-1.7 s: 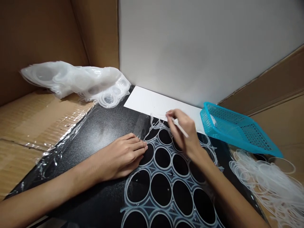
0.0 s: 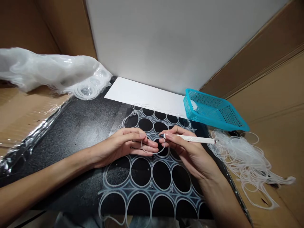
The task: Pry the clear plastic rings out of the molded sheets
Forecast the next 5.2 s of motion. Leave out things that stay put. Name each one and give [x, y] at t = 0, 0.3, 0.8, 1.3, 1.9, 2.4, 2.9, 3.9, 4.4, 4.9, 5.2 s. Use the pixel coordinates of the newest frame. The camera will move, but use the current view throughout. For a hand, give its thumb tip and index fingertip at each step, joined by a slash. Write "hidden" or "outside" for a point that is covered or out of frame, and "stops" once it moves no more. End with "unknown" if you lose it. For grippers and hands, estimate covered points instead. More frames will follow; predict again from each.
white pen-shaped prying tool: [188, 138] [192, 139] [238, 103] [225, 111] [176, 169] [179, 164] outside hidden [253, 193] [211, 195] [181, 196]
clear molded ring sheet with open holes: [152, 171] [152, 171] [152, 171] [152, 171] [160, 161] [156, 166] outside hidden [191, 186] [177, 188] [156, 182]
thin clear plastic ring: [153, 144] [154, 143] [205, 98] [201, 100] hidden hidden hidden hidden hidden hidden hidden
left hand: [147, 136]/[150, 143] [147, 135]/[149, 143] [151, 133]/[149, 140] [143, 131]/[140, 136] [139, 136]/[138, 132] [140, 146]/[133, 147] [132, 138]/[126, 136] [167, 112]/[179, 149] [140, 128]/[145, 131] [141, 134]/[148, 124] [141, 154]/[151, 121]
right hand: [166, 135]/[167, 135] [169, 135]/[169, 136] [209, 96]/[209, 100] [211, 99]/[201, 106] [175, 157]/[177, 159] [181, 163]/[175, 161] outside unknown

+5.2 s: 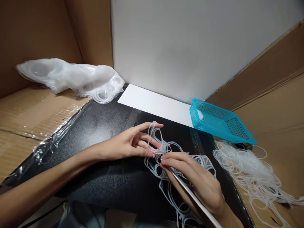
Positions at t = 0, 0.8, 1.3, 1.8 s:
white pen-shaped prying tool: [192, 195] [186, 186] [184, 185] [203, 185]
clear molded ring sheet with open holes: [173, 177] [171, 174] [171, 174] [171, 171]
left hand: [154, 155]/[163, 127] [156, 154]/[164, 130] [154, 154]/[164, 129] [149, 146]/[155, 125]
right hand: [168, 168]/[159, 163] [162, 161]/[157, 160] [159, 157]/[155, 156] [174, 158]/[174, 158]

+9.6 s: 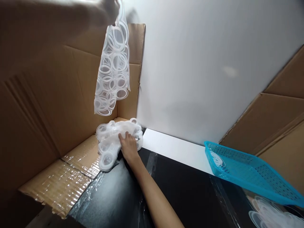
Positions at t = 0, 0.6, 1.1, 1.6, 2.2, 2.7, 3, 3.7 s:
white pen-shaped prying tool: hidden hidden [186, 128] [212, 113] [239, 96] outside outside outside
clear molded ring sheet with film: hidden hidden [133, 119] [156, 139] [191, 110] [194, 195] [188, 214] [184, 214]
clear plastic film disc: hidden hidden hidden hidden hidden [201, 223] outside outside

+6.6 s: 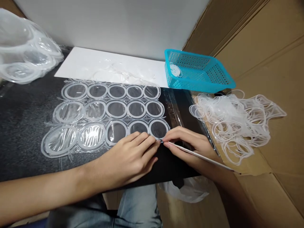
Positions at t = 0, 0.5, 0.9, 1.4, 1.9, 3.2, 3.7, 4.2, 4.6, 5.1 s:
white pen-shaped prying tool: [199, 156] [196, 155] [196, 155] [194, 156] [197, 161] [193, 173] [190, 159] [196, 141] [186, 127] [230, 112]
clear plastic film disc: [159, 130] [159, 130] [159, 130] [159, 130] [159, 130] [159, 130] [157, 128] [159, 120] [164, 111] [202, 96]
left hand: [156, 157]/[158, 147] [152, 153]/[159, 144] outside unknown
right hand: [167, 143]/[164, 144] [166, 142]/[163, 142] [164, 142]/[164, 141] [166, 142]/[164, 140] [166, 144]/[162, 142] [166, 144]/[159, 146] [167, 132]/[160, 134] [171, 117]/[163, 113] [172, 108]/[163, 101] [211, 94]/[204, 93]

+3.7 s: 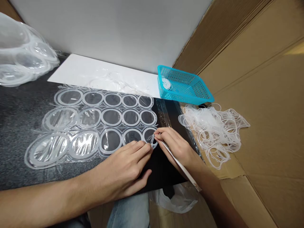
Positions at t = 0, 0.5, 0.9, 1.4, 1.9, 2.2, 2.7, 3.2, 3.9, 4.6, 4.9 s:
white pen-shaped prying tool: [180, 165] [184, 148] [176, 136] [210, 123] [243, 160] [221, 176] [169, 177] [169, 176] [163, 191] [164, 154] [172, 117]
clear plastic film disc: [151, 136] [153, 129] [157, 120] [189, 108] hidden hidden hidden hidden hidden hidden hidden
clear plastic film disc: [133, 137] [133, 137] [133, 137] [133, 137] [133, 137] [133, 137] [133, 137] [133, 137] [133, 137] [132, 131] [137, 112]
left hand: [150, 168]/[153, 157] [150, 167]/[155, 150] [152, 169]/[155, 155] [149, 169]/[157, 153] [144, 172]/[151, 163] [127, 174]/[137, 162] [130, 167]/[136, 156] [129, 166]/[134, 159] [128, 164]/[132, 162] [128, 165]/[136, 158] [128, 166]/[137, 158]
right hand: [160, 140]/[153, 141] [163, 126]/[157, 122] [164, 117]/[156, 111] [196, 107]/[191, 106] [226, 128]/[210, 126] [187, 144]/[182, 139] [143, 157]/[138, 157] [142, 155]/[138, 157] [141, 154]/[136, 158] [144, 130]/[135, 128] [143, 107]/[140, 105]

